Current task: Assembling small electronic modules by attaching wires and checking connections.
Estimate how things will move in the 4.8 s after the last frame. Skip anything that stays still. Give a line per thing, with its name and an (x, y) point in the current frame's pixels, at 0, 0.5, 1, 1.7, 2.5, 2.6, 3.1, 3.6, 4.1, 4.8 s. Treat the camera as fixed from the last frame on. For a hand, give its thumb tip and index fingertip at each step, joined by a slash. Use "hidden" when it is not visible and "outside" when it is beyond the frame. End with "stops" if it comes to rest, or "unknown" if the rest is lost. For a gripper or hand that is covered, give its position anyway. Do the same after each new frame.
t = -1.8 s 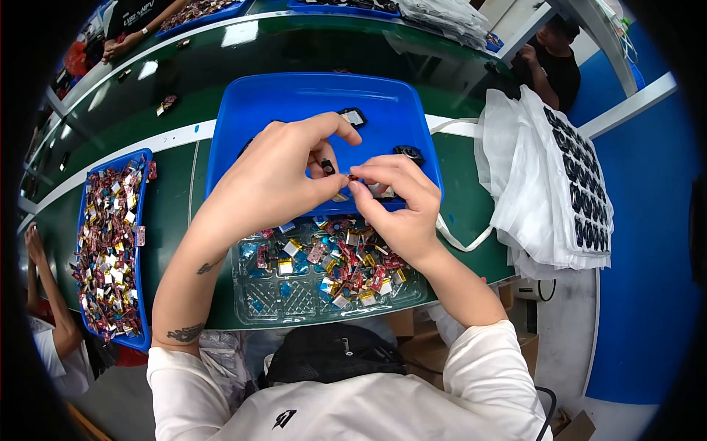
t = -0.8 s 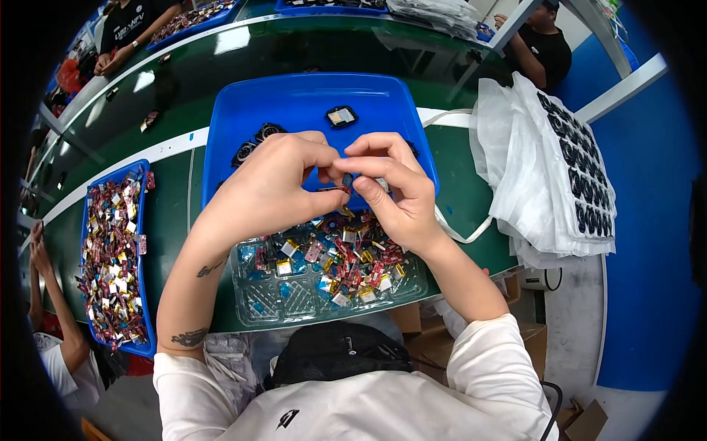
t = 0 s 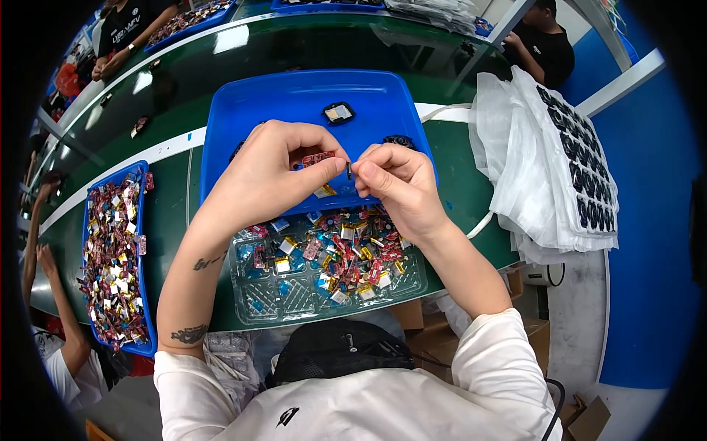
red circuit board with battery and speaker: (316, 161) (319, 165) (298, 134) (321, 162) (324, 162) (324, 161) (341, 155) (359, 156) stops
black watch case: hidden hidden hidden (354, 167) (350, 166) (350, 165) (358, 161) (371, 158) (362, 149) (360, 153)
left hand: (339, 164)/(332, 165) (343, 172)/(338, 174) (321, 138)/(319, 143) (340, 163)/(328, 168) (331, 161)/(320, 161) (331, 159)/(320, 161) (346, 161)/(335, 157) (347, 167)/(341, 171) (350, 161)/(344, 163) (347, 155)/(336, 155)
right hand: (367, 165)/(356, 168) (367, 165)/(359, 170) (329, 242)/(337, 232) (356, 163)/(348, 148) (347, 172)/(338, 149) (348, 170)/(339, 148) (365, 153)/(361, 141) (372, 150)/(369, 136) (370, 150)/(365, 131) (366, 156)/(364, 137)

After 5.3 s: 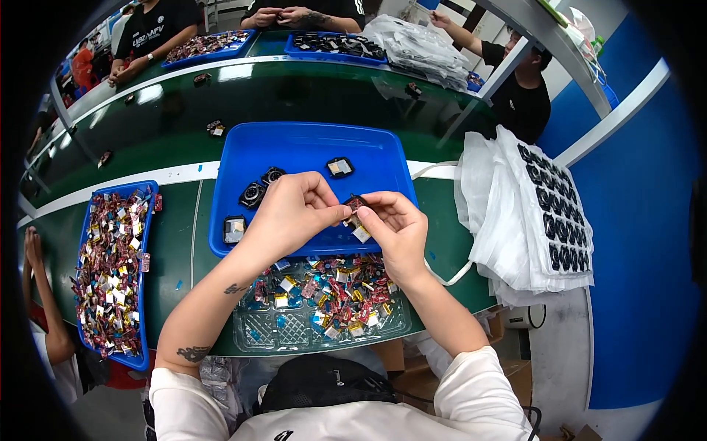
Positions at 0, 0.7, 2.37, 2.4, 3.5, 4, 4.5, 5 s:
red circuit board with battery and speaker: (355, 206) (373, 119) hidden hidden hidden hidden hidden hidden
black watch case: (358, 208) (377, 118) hidden hidden hidden hidden hidden hidden
red circuit board with battery and speaker: hidden hidden (375, 230) (376, 232) (371, 226) (360, 223) (345, 226) (344, 224)
left hand: (344, 211)/(330, 210) (291, 122)/(279, 144) (356, 238)/(361, 228) (355, 238)/(362, 228) (354, 232)/(351, 219) (356, 234)/(346, 225) (359, 232)/(354, 223) (366, 232)/(362, 231)
right hand: (361, 212)/(362, 198) (376, 117)/(381, 116) (400, 238)/(390, 236) (403, 238)/(391, 235) (375, 229)/(377, 221) (375, 223)/(377, 209) (379, 218)/(376, 222) (385, 229)/(381, 240)

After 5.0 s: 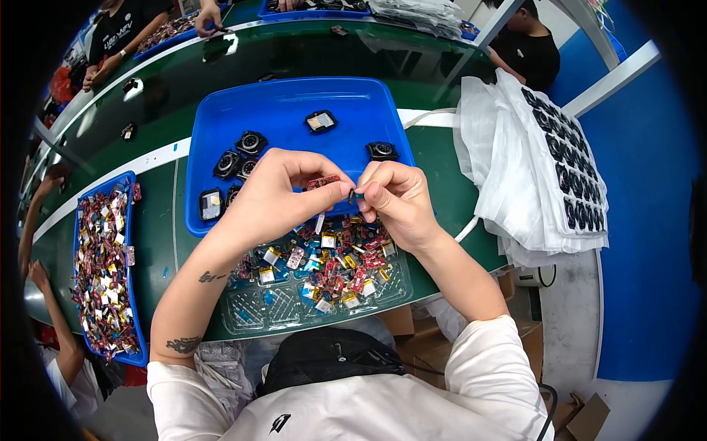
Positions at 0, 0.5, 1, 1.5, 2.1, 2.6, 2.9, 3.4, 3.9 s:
red circuit board with battery and speaker: (323, 183) (239, 119) (205, 106) (232, 114) (229, 112) (228, 113) (238, 113) (279, 89) (280, 91)
black watch case: (320, 121) (320, 121) (320, 121) (326, 125) (272, 91) (265, 99) (279, 93) (298, 77) (296, 87)
left hand: (348, 189)/(346, 189) (269, 124)/(273, 128) (229, 101)/(240, 102) (248, 111)/(251, 117) (254, 97)/(257, 97) (253, 99)/(258, 100) (267, 100)/(269, 92) (276, 111)/(271, 101) (270, 103)/(266, 103)
right hand: (370, 185)/(369, 197) (333, 250)/(340, 244) (245, 186)/(231, 171) (336, 126)/(321, 116) (274, 97)/(268, 63) (267, 99)/(266, 72) (282, 85)/(282, 68) (298, 69)/(307, 54) (292, 90)/(310, 67)

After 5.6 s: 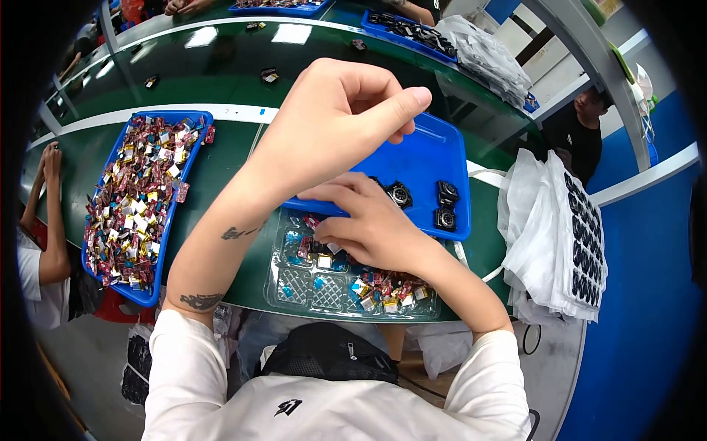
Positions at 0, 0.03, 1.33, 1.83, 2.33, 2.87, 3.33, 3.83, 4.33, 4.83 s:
red circuit board with battery and speaker: hidden hidden (401, 119) (384, 112) (379, 114) (374, 104) (364, 97) (367, 95) (351, 84) (370, 107)
black watch case: hidden hidden hidden hidden hidden hidden hidden (343, 179) (367, 144) (391, 109)
left hand: (427, 94)/(399, 128) (428, 98)/(400, 129) (398, 113)/(394, 96) (413, 124)/(403, 113) (415, 131)/(402, 133) (413, 125)/(399, 124) (402, 118)/(391, 123) (399, 109)/(392, 113) (379, 92)/(378, 99) (375, 106)/(371, 107)
right hand: (335, 241)/(326, 235) (337, 240)/(328, 233) (413, 129)/(413, 126) (424, 124)/(417, 109) (442, 119)/(436, 137) (365, 221)/(350, 209) (368, 184)/(364, 169) (326, 194)/(349, 176) (383, 148)/(369, 143) (393, 110)/(394, 86)

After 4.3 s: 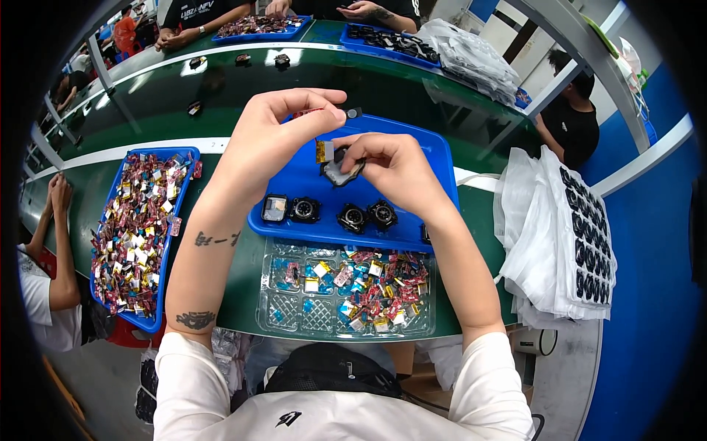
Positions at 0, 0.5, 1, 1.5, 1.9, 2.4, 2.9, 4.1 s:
red circuit board with battery and speaker: (309, 112) (338, 131) (338, 128) (356, 120) (370, 130) (375, 124) (419, 126) hidden
black watch case: (344, 166) (359, 130) (354, 135) (377, 127) (386, 132) (379, 126) (423, 124) hidden
left hand: (337, 117)/(339, 123) (341, 129)/(341, 130) (342, 126)/(341, 128) (356, 127)/(349, 122) (365, 137)/(363, 143) (353, 114)/(338, 108) (279, 57)/(281, 67) (350, 100)/(336, 128)
right hand: (361, 169)/(345, 166) (360, 131)/(360, 105) (356, 135)/(353, 110) (385, 116)/(384, 103) (383, 123)/(392, 114) (384, 116)/(385, 98) (420, 114)/(421, 113) (311, 275)/(296, 265)

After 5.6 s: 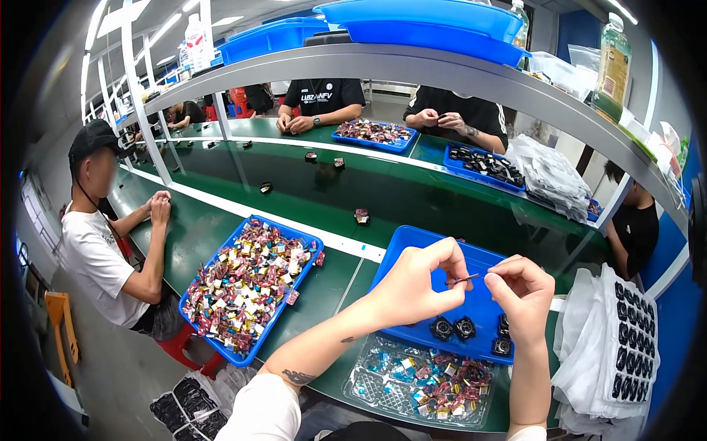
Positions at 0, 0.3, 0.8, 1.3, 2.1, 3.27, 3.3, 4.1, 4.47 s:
red circuit board with battery and speaker: (457, 280) (452, 271) (437, 258) (439, 261) (427, 256) (447, 264) (448, 264) (460, 255) (466, 260)
black watch case: (406, 313) (406, 313) (406, 313) (405, 309) (461, 264) (467, 268) (467, 267) (472, 263) (476, 263)
left hand: (469, 287)/(461, 283) (469, 280)/(469, 277) (459, 269)/(455, 266) (463, 272)/(457, 267) (444, 260)/(438, 262) (456, 268)/(453, 265) (457, 270)/(453, 266) (454, 263)/(450, 260) (460, 269)/(452, 274)
right hand: (489, 278)/(493, 274) (488, 278)/(486, 278) (439, 327)/(436, 318) (412, 321)/(412, 301) (454, 263)/(452, 248) (466, 261)/(464, 253) (467, 261)/(465, 253) (468, 257)/(463, 244) (476, 256)/(470, 244)

